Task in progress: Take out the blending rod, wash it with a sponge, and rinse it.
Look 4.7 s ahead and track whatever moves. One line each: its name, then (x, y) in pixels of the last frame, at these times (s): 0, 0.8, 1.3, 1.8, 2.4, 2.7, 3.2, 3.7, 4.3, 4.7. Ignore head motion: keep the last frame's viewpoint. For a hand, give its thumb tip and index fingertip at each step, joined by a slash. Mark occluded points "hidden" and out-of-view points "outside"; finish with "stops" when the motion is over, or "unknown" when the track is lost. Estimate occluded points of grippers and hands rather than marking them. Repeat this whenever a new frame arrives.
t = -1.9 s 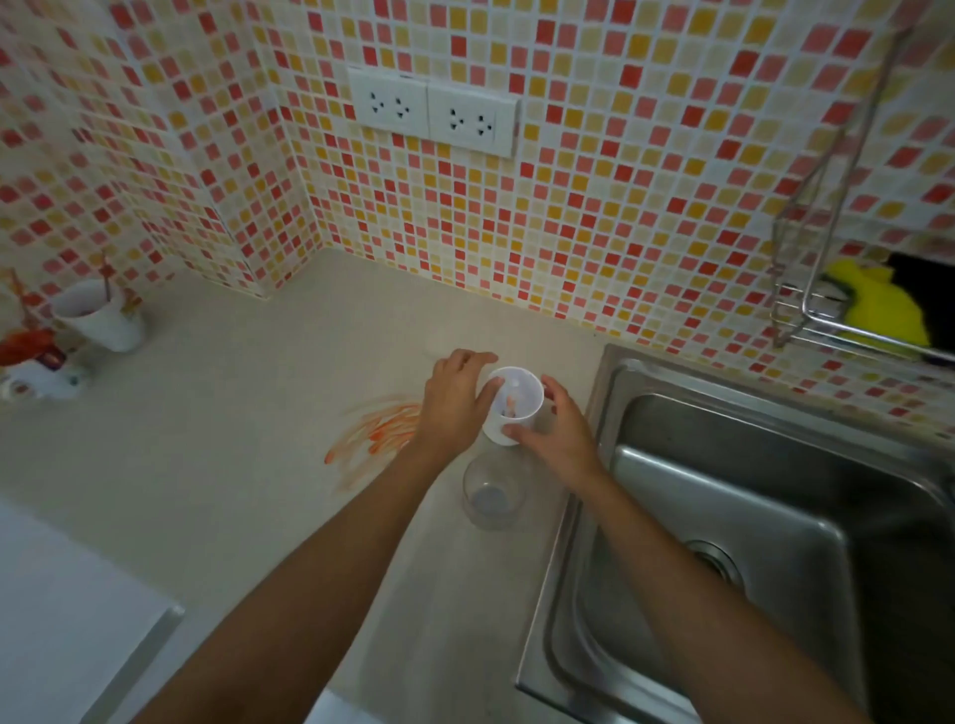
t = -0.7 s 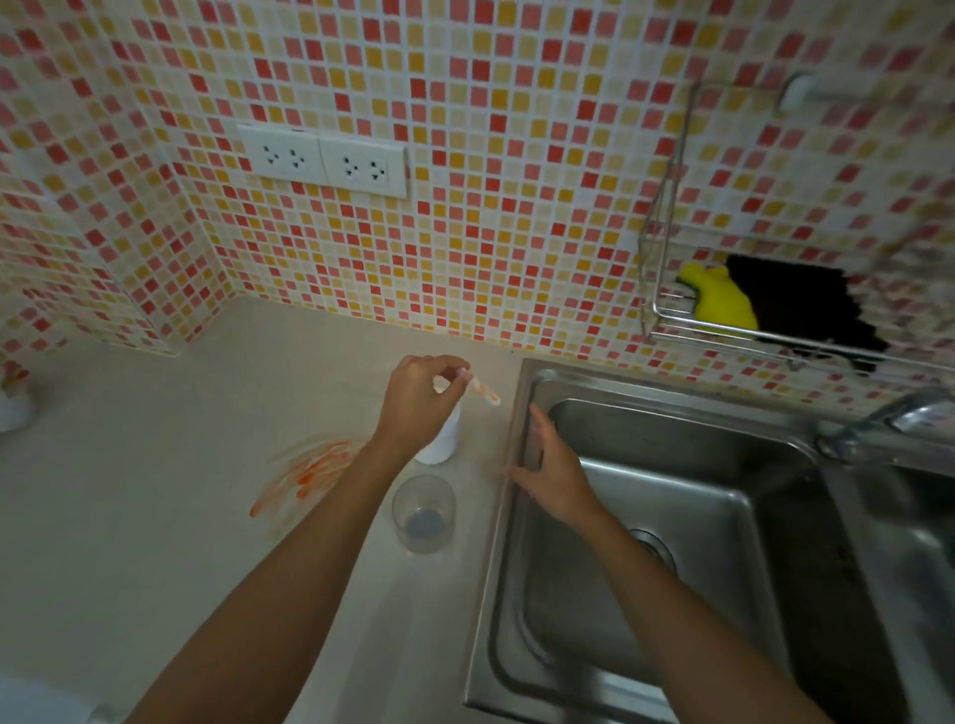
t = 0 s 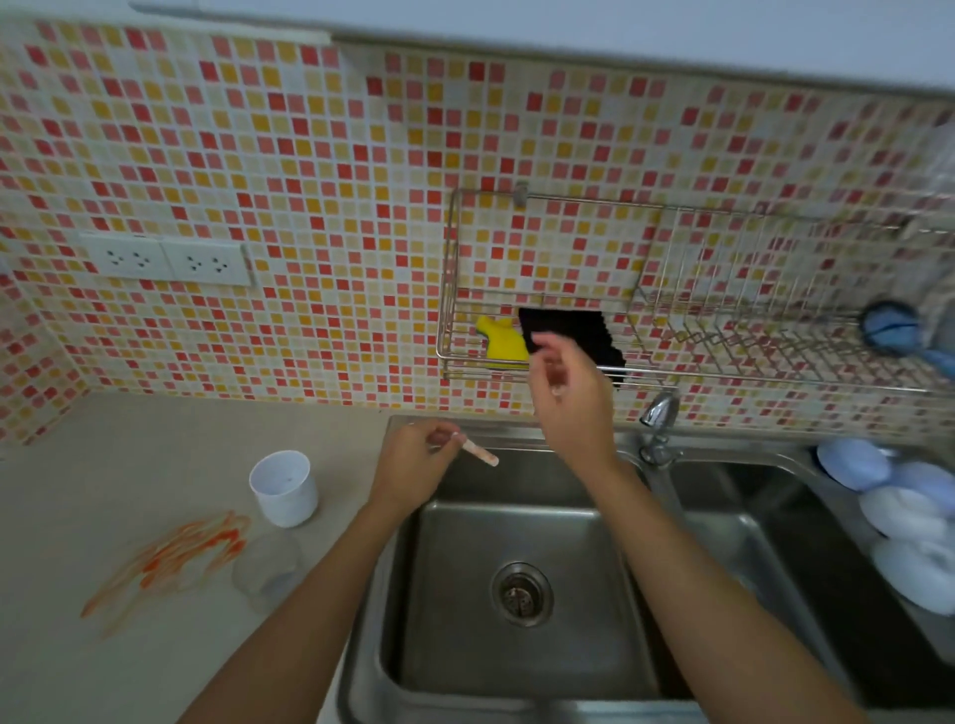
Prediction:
small white blending rod: (476, 449) (487, 436) (551, 454) (572, 461) (586, 462) (592, 465) (585, 458) (599, 453) stops
yellow and green sponge: (503, 340) (508, 302) (565, 446) (589, 458) (601, 461) (596, 457) (593, 451) (616, 447) (603, 454) (603, 448)
left hand: (459, 435)/(460, 432) (466, 433)/(464, 432) (536, 452)/(536, 451) (557, 461)/(556, 461) (571, 452)/(574, 468) (575, 456)/(579, 466) (582, 457)/(594, 464) (583, 448)/(588, 453) (585, 447)/(590, 459) (589, 455)/(585, 458)
right hand: (536, 359)/(535, 338) (500, 313)/(510, 294) (567, 468)/(565, 435) (591, 476)/(589, 440) (601, 484)/(601, 447) (602, 479)/(600, 453) (599, 476)/(589, 446) (617, 471)/(610, 435) (607, 473)/(608, 447) (609, 466)/(609, 442)

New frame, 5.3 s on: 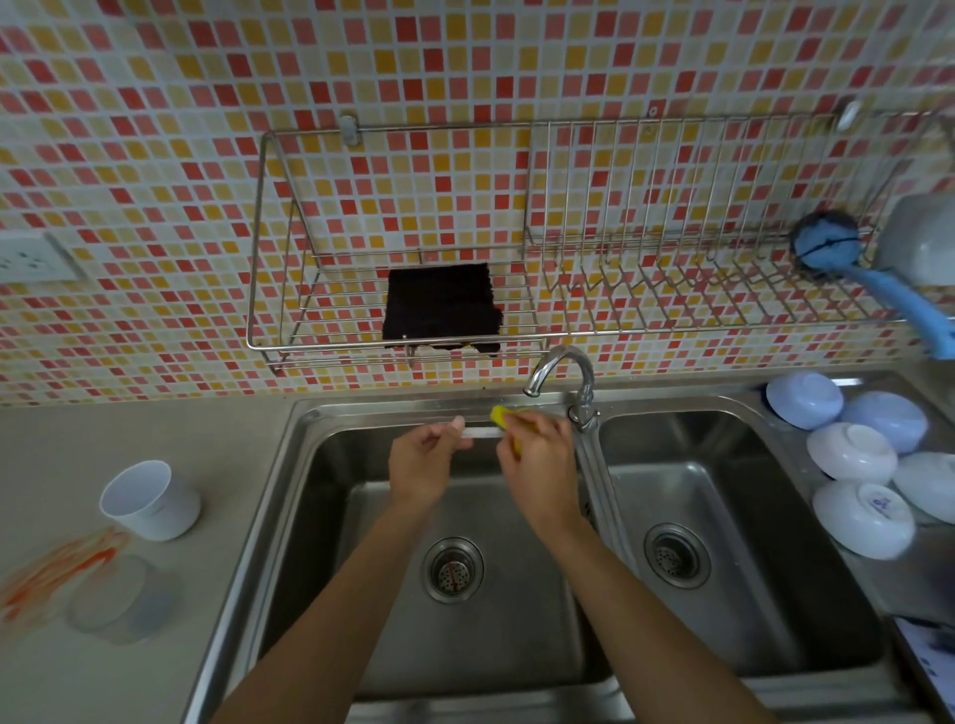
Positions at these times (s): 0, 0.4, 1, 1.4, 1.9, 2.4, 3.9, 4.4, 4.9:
small white blending rod: (480, 433) (473, 443) (528, 428) (539, 418) (548, 413) (542, 419) (430, 480) (435, 478) (423, 532)
yellow and green sponge: (504, 422) (498, 443) (582, 421) (572, 424) (576, 430) (597, 445) (523, 424) (566, 409) (528, 505)
left hand: (461, 420)/(469, 433) (467, 426)/(479, 445) (507, 427)/(510, 420) (524, 418)/(525, 409) (533, 410)/(531, 405) (527, 414)/(531, 402) (412, 475)/(409, 466) (413, 467)/(413, 473) (415, 536)/(413, 529)
right hand: (506, 437)/(502, 410) (494, 468)/(493, 436) (578, 432)/(589, 418) (563, 428)/(577, 407) (565, 434)/(577, 406) (596, 455)/(607, 430) (515, 424)/(509, 428) (553, 407)/(552, 407) (523, 501)/(523, 500)

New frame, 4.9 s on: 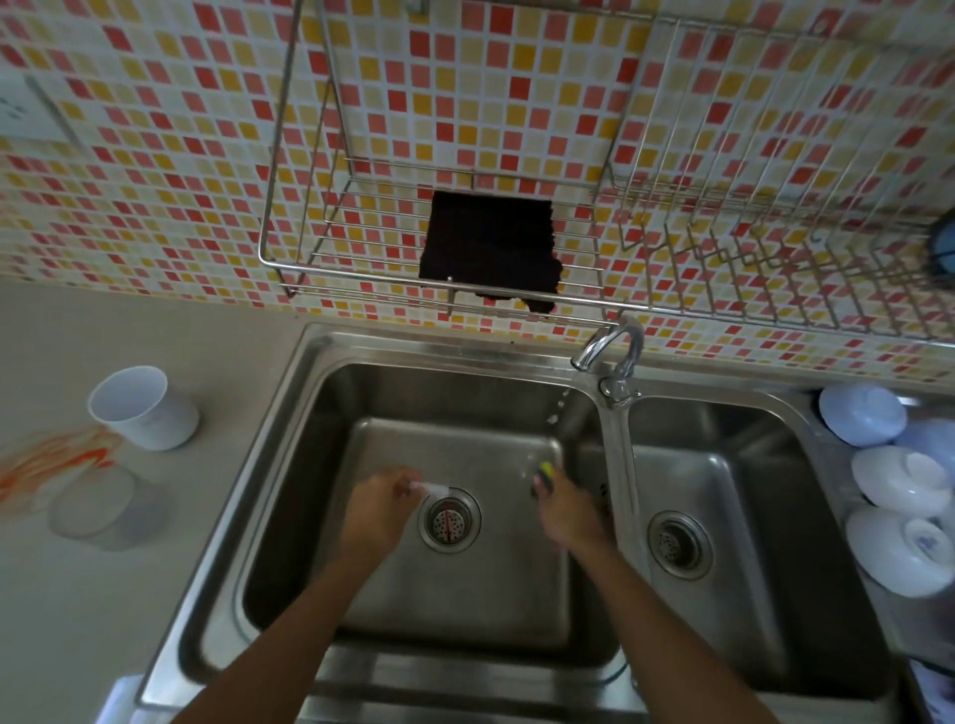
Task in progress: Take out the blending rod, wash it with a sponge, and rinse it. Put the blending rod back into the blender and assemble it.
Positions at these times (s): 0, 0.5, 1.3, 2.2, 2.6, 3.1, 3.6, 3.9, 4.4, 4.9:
small white blending rod: (430, 488) (416, 505) (302, 390) (137, 377) (96, 396) (111, 393) (111, 398) (118, 399) (134, 433) (152, 471)
white cylindrical blender body: (143, 409) (143, 409) (143, 409) (143, 409) (143, 409) (145, 405) (153, 403) (153, 403) (171, 399) (225, 465)
yellow and green sponge: (545, 478) (505, 507) (357, 180) (357, 231) stops
left hand: (421, 492)/(420, 484) (418, 512)/(418, 507) (273, 373)/(278, 369) (108, 366)/(117, 360) (86, 392)/(90, 387) (106, 380)/(113, 372) (102, 376)/(107, 370) (113, 375)/(124, 371) (90, 385)/(90, 350) (103, 560)/(95, 495)
right hand: (540, 473)/(538, 470) (506, 520)/(508, 508) (377, 156)/(388, 158) (268, 398)/(273, 376) (149, 444)/(193, 390) (88, 422)/(123, 370) (103, 424)/(143, 370) (104, 422)/(147, 370) (113, 424)/(168, 369) (173, 469)/(228, 428)

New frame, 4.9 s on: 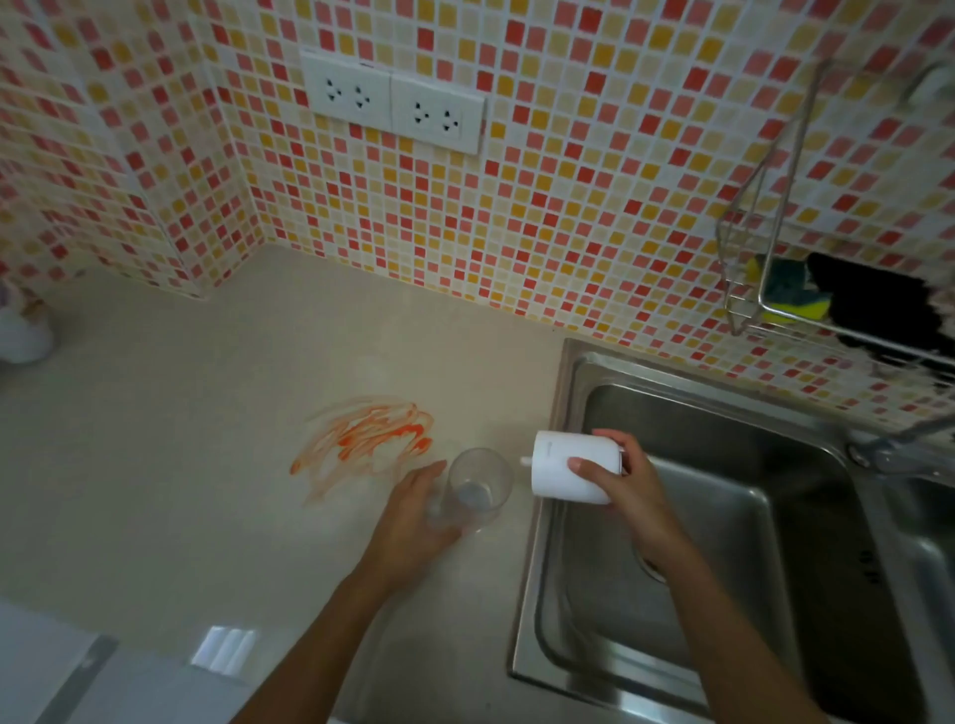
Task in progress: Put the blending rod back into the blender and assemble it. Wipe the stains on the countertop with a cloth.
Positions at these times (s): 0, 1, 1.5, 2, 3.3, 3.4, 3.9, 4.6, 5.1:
white cylindrical blender body: (575, 467) (482, 463) (476, 454) (479, 464) (479, 464) (479, 464) (479, 464) (479, 464) (486, 455)
clear blender cup: (476, 488) (450, 485) (447, 480) hidden hidden hidden hidden hidden hidden
black cloth: (882, 309) (882, 309) (882, 309) (882, 309) (858, 305) (858, 307) (882, 283) (594, 509) (510, 570)
left hand: (466, 533)/(445, 470) (497, 515)/(460, 453) (481, 493)/(467, 442) (447, 512)/(440, 441) (900, 342)/(860, 277) (911, 344)/(869, 274) (894, 363)/(856, 289) (524, 461)/(464, 384) (510, 506)/(474, 425)
right hand: (567, 466)/(593, 435) (464, 500)/(482, 401) (449, 490)/(488, 419) (460, 472)/(530, 396) (860, 309)/(866, 308) (879, 305)/(879, 303) outside (603, 502)/(618, 487) (487, 558)/(498, 521)

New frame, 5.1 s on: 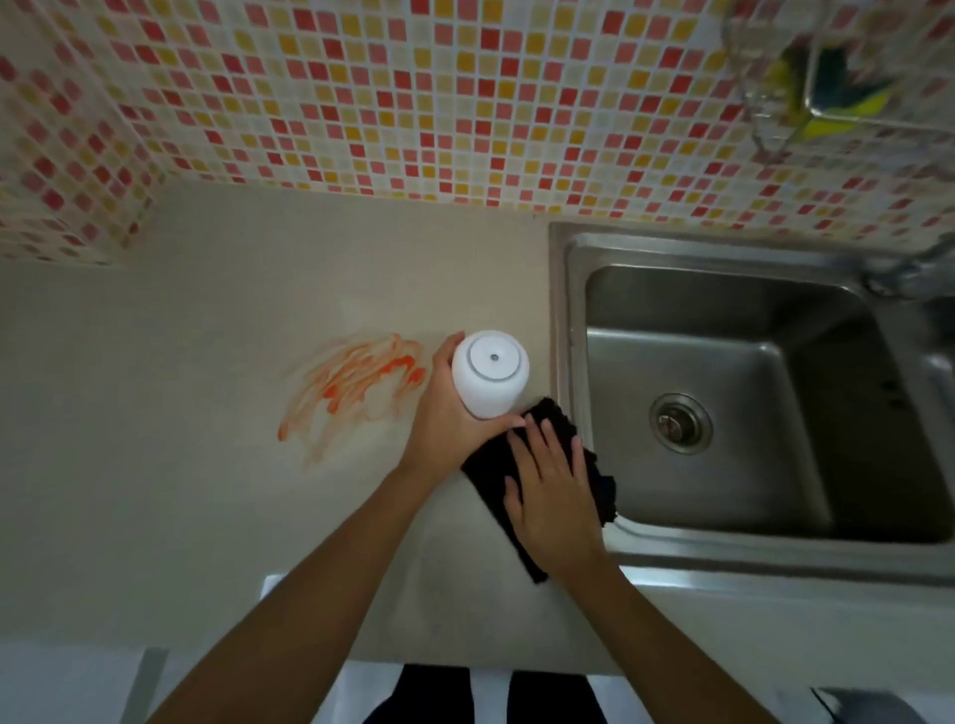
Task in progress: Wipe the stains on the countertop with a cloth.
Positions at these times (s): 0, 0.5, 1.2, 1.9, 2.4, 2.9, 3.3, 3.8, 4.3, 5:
white cylindrical blender body: (489, 373) (457, 316) (199, 332) (157, 298) (164, 295) (158, 285) (164, 263) (159, 244) (181, 274) (173, 263)
black cloth: (537, 481) (533, 414) (420, 328) (369, 405) (384, 286) (429, 279) (338, 394) (352, 461) (406, 369) (301, 460)
left hand: (528, 421)/(469, 344) (497, 357)/(433, 282) (270, 357)/(156, 308) (231, 326)/(116, 279) (236, 323)/(126, 278) (231, 316)/(122, 266) (234, 294)/(129, 243) (228, 271)/(126, 231) (248, 300)/(149, 259) (244, 284)/(144, 253)
right hand: (513, 477)/(516, 438) (496, 405)/(507, 371) (377, 324)/(386, 291) (315, 401)/(329, 358) (337, 277)/(356, 248) (384, 270)/(404, 242) (275, 398)/(275, 363) (285, 477)/(294, 427) (348, 363)/(374, 324) (230, 471)/(244, 422)

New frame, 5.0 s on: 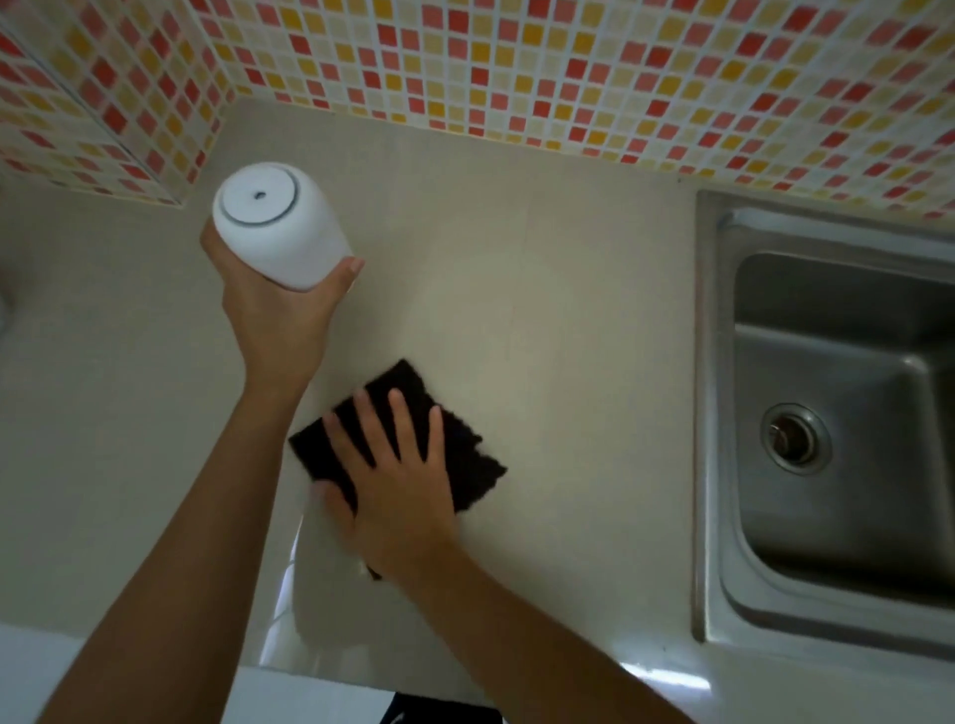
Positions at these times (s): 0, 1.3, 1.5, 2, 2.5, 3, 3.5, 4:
white cylindrical blender body: (279, 225) (314, 253) (301, 257) (339, 220) (415, 293) (521, 328) (501, 337) (501, 337)
black cloth: (397, 460) (492, 467) (516, 261) (514, 443) (608, 392) (666, 433) (744, 427) outside
left hand: (359, 257)/(237, 205) (388, 294)/(269, 228) (380, 298)/(258, 233) (416, 263)/(298, 198) (483, 340)/(375, 271) (573, 380)/(500, 297) (602, 498)/(577, 455) outside
right hand: (329, 475)/(339, 416) (421, 469)/(443, 407) (460, 248)/(489, 213) (449, 453)/(458, 396) (531, 389)/(567, 335) (617, 412)/(635, 370) (768, 379)/(769, 368) outside

